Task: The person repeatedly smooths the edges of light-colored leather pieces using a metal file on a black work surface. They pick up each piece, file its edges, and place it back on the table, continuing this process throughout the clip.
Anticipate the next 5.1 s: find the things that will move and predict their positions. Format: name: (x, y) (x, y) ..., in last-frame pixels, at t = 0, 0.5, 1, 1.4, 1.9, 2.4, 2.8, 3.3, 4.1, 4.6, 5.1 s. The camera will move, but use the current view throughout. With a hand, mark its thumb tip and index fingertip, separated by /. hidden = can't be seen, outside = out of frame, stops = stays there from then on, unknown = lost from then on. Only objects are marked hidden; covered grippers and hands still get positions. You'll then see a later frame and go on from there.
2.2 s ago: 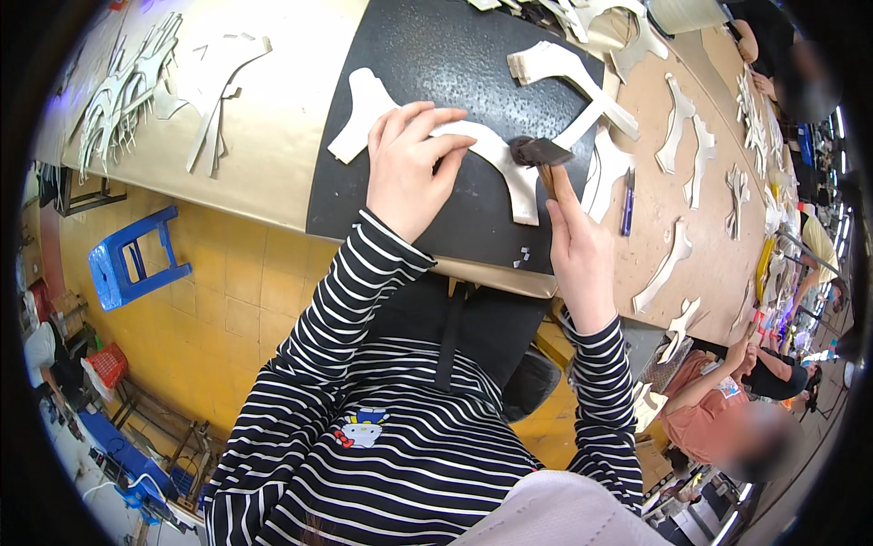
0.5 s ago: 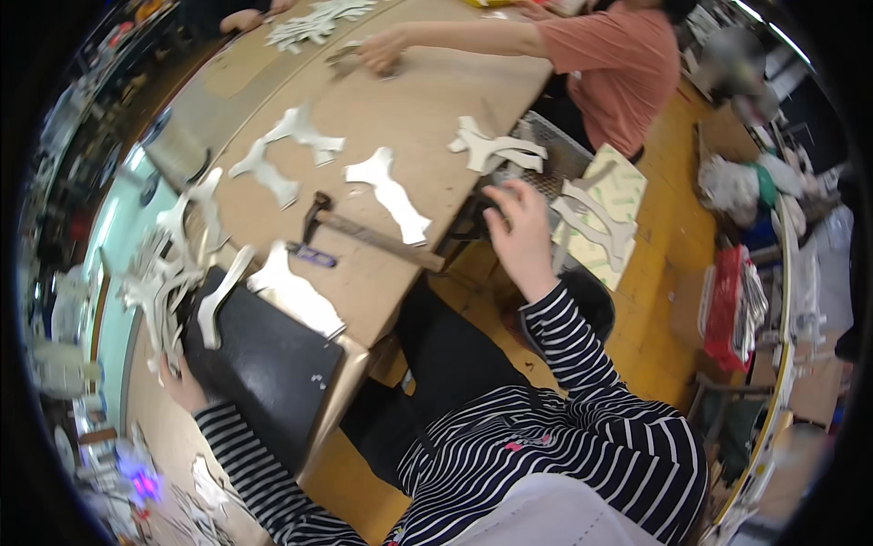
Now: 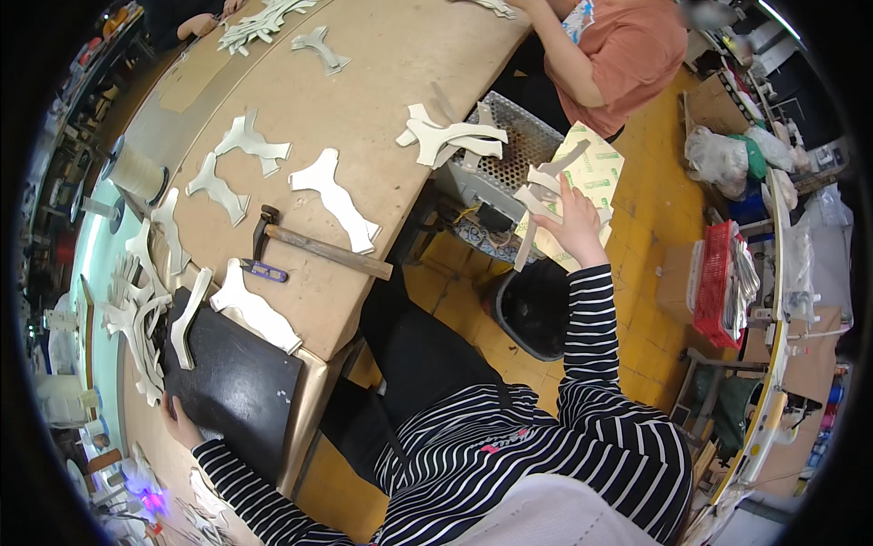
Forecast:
purple thread snips: (263, 270) (263, 270) (263, 270) (263, 270) (263, 270) (263, 270) (269, 257) (253, 370) (254, 396) (290, 402) (304, 406)
curved leather piece with pale backing: (450, 135) (435, 139) (434, 125) (200, 293) (258, 435) (242, 418) (237, 412) (219, 480) (284, 412) (315, 416) (319, 422)
narrow beige leather strap piece: (552, 201) (449, 110) (370, 227) (307, 345) (262, 456) hidden hidden hidden hidden (268, 406) (268, 406)
left hand: (172, 398)/(163, 391) (191, 387)/(182, 380) (200, 380)/(192, 373) (219, 400)/(208, 391) (236, 466)/(227, 460) (243, 426)/(216, 422) (236, 427)/(234, 425) (186, 488)/(190, 450) (264, 413)/(263, 402) (300, 422)/(296, 406) (306, 430)/(303, 414)
right hand: (534, 222)/(560, 179) (460, 158)/(457, 104) (456, 117)/(447, 101) (204, 253)/(159, 261) (258, 326)/(224, 337) (316, 243)/(300, 226) (291, 241)/(278, 235) (237, 337)/(227, 327) (272, 391)/(251, 376) (308, 401)/(295, 396) (317, 404)/(312, 402)

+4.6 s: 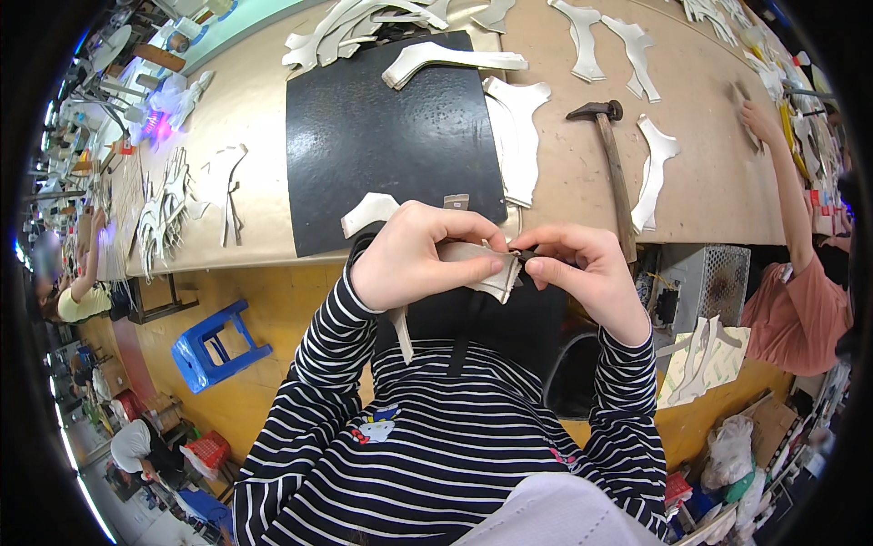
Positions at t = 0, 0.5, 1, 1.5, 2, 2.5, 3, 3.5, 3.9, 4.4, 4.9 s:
purple thread snips: (535, 254) (530, 269) (540, 246) (561, 236) (590, 254) (592, 256) (587, 254) (616, 164) stops
curved leather piece with pale backing: (477, 269) (476, 278) (476, 261) (489, 277) (535, 297) (538, 299) (534, 301) (318, 252) (246, 207) (343, 157) (276, 179)
wide Y-shaped cream leather piece: (371, 212) (371, 212) (371, 212) (371, 212) (371, 212) (371, 212) (371, 212) (371, 212) (406, 220) (479, 109) (489, 112)
narrow beige leather strap piece: (457, 203) (457, 203) (457, 203) (457, 203) (457, 203) (457, 203) (457, 203) (457, 203) (448, 224) (521, 133) (485, 157)
left hand: (494, 268)/(495, 249) (490, 282)/(497, 264) (478, 247)/(480, 239) (495, 226)/(488, 210) (541, 269)/(531, 256) (545, 273)/(537, 261) (539, 274)/(531, 261) (287, 185)/(287, 174) (241, 173)/(245, 164) (336, 149)/(337, 141) (210, 157)/(211, 144)
right hand: (527, 266)/(512, 244) (527, 277)/(515, 266) (540, 258)/(523, 228) (558, 239)/(552, 182) (591, 259)/(583, 221) (595, 258)/(591, 223) (592, 257)/(588, 222) (599, 158)/(612, 135) (455, 243)/(462, 188) (523, 157)/(524, 103) (505, 144)/(503, 114)

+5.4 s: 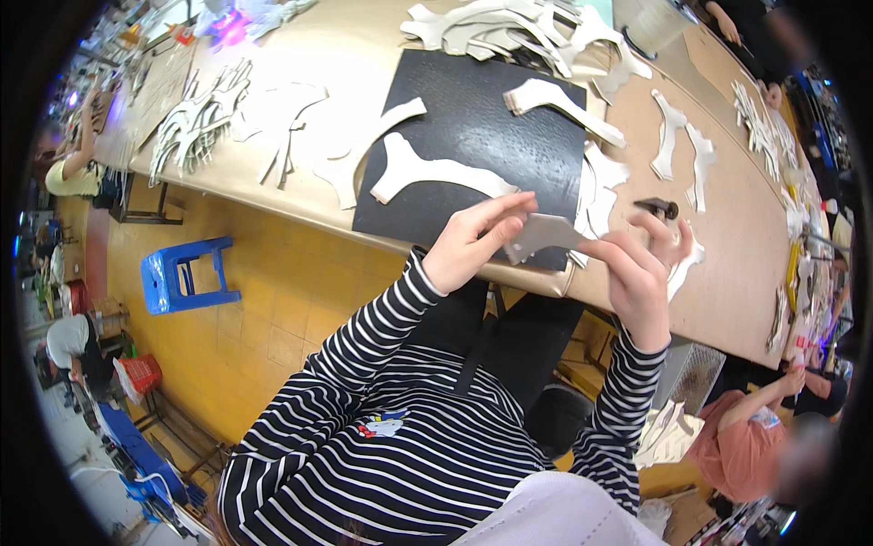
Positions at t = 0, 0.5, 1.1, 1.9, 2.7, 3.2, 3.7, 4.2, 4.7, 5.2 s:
wide Y-shaped cream leather piece: (436, 171) (436, 171) (418, 155) (427, 142) (423, 145) (424, 144) (434, 148) (435, 144) stops
narrow beige leather strap piece: (548, 232) (542, 219) (545, 191) (532, 173) (531, 173) (533, 173) (532, 174) (531, 186) (532, 177) (532, 175)
left hand: (514, 227)/(525, 211) (506, 217)/(513, 205) (485, 183)/(503, 169) (503, 184)/(513, 164) (498, 184)/(510, 168) (496, 183)/(510, 167) (499, 198)/(509, 178) unknown
right hand: (608, 248)/(588, 238) (530, 228)/(526, 211) (537, 214)/(544, 201) (539, 196)/(544, 186) (539, 196)/(544, 185) (540, 196)/(544, 186) (540, 198)/(543, 188) (540, 211)/(546, 197) (538, 202)/(544, 190) (537, 199)/(543, 189)

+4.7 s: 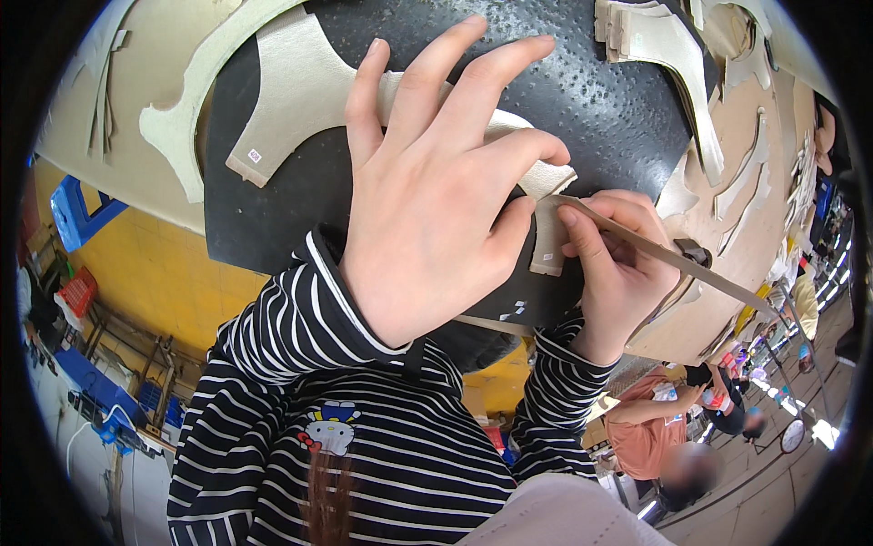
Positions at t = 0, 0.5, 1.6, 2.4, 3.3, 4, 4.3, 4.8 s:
narrow beige leather strap piece: (584, 212) (585, 210) (585, 209) (586, 208) (591, 202) (598, 202) stops
left hand: (507, 187)/(539, 167) (511, 180)/(540, 161) (524, 176)/(551, 155) (531, 175)/(554, 154) (523, 185)/(543, 169) (533, 183)/(539, 168) stops
right hand: (560, 214)/(580, 202) (562, 210)/(579, 200) (559, 207)/(577, 196) (564, 206)/(581, 193) (565, 201)/(580, 187) (574, 192)/(583, 181) (574, 187)/(581, 185) (573, 182)/(582, 180)

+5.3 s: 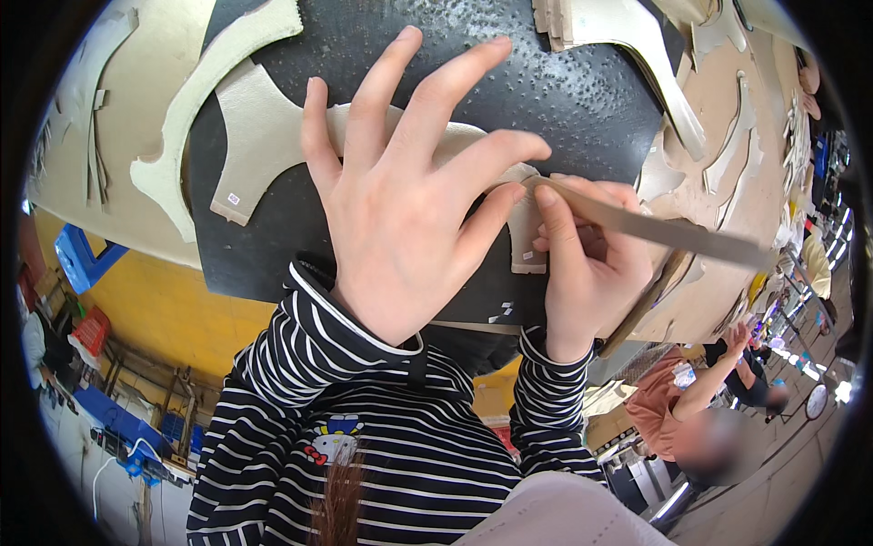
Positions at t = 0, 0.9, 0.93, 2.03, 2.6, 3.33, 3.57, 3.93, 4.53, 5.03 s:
purple thread snips: hidden (672, 293) (673, 292) (545, 185) (548, 185) (544, 182) (545, 183) (543, 183) (539, 183) (683, 193)
wide Y-shaped cream leather piece: (341, 130) (428, 143) (430, 144) hidden (364, 124) stops
narrow beige leather strap piece: (570, 201) (563, 214) (565, 216) hidden (556, 229) (555, 233) (555, 234) (558, 233) (554, 235) (568, 210)
left hand: (500, 185)/(516, 164) (490, 201)/(510, 199) (491, 200)/(511, 198) unknown
right hand: (542, 194)/(554, 179) (667, 279)/(675, 272) (669, 278)/(674, 272) (548, 205)/(546, 174) (551, 199)/(552, 182) (548, 194)/(549, 186) (549, 194)/(550, 186) (553, 190)/(549, 186) (548, 192)/(547, 185) (570, 255)/(583, 197)

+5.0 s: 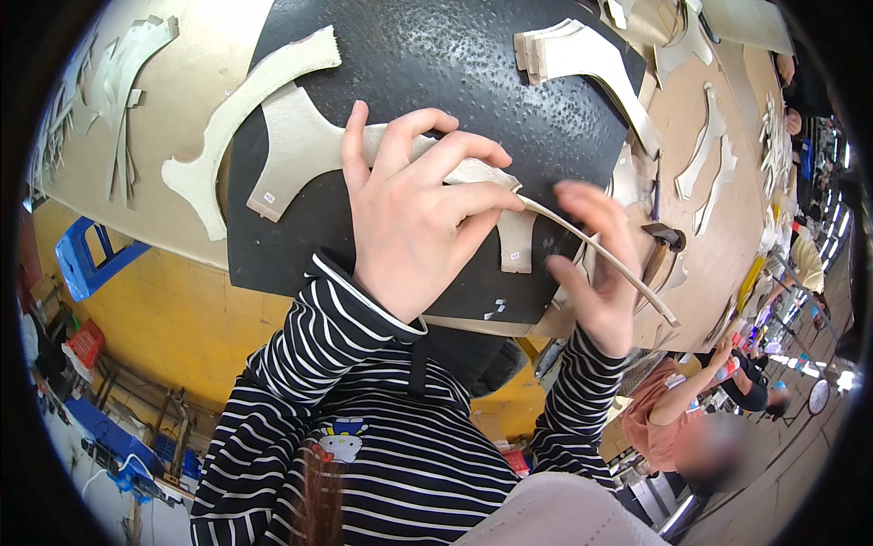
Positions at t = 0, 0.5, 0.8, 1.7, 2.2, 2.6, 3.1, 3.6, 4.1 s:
wooden-handled hammer: (651, 269) (651, 269) (651, 269) (651, 269) (651, 269) (651, 269) (666, 274) (675, 277) (559, 231)
wide Y-shaped cream leather piece: (375, 145) (369, 144) (367, 142) (366, 143) (369, 145) (393, 155) (405, 142) (408, 144) (398, 138)
narrow beige leather strap piece: (548, 214) (560, 193) (557, 195) (556, 194) (557, 191) (553, 182) (550, 170) (557, 175) (584, 153)
left hand: (489, 203)/(503, 210) (494, 198)/(496, 180) (493, 199)/(496, 182) (493, 199)/(496, 182) (489, 194)/(486, 177) (474, 209)/(486, 188) (478, 221)/(506, 171) (438, 185)/(458, 167) (437, 182)/(454, 169)
right hand: (554, 257)/(561, 204) (536, 192)/(542, 180) (529, 195)/(537, 179) (528, 192)/(532, 180) (525, 186)/(533, 177) (521, 185)/(543, 168) (624, 216)/(670, 202) (647, 282)/(661, 266) (575, 253)/(586, 216)

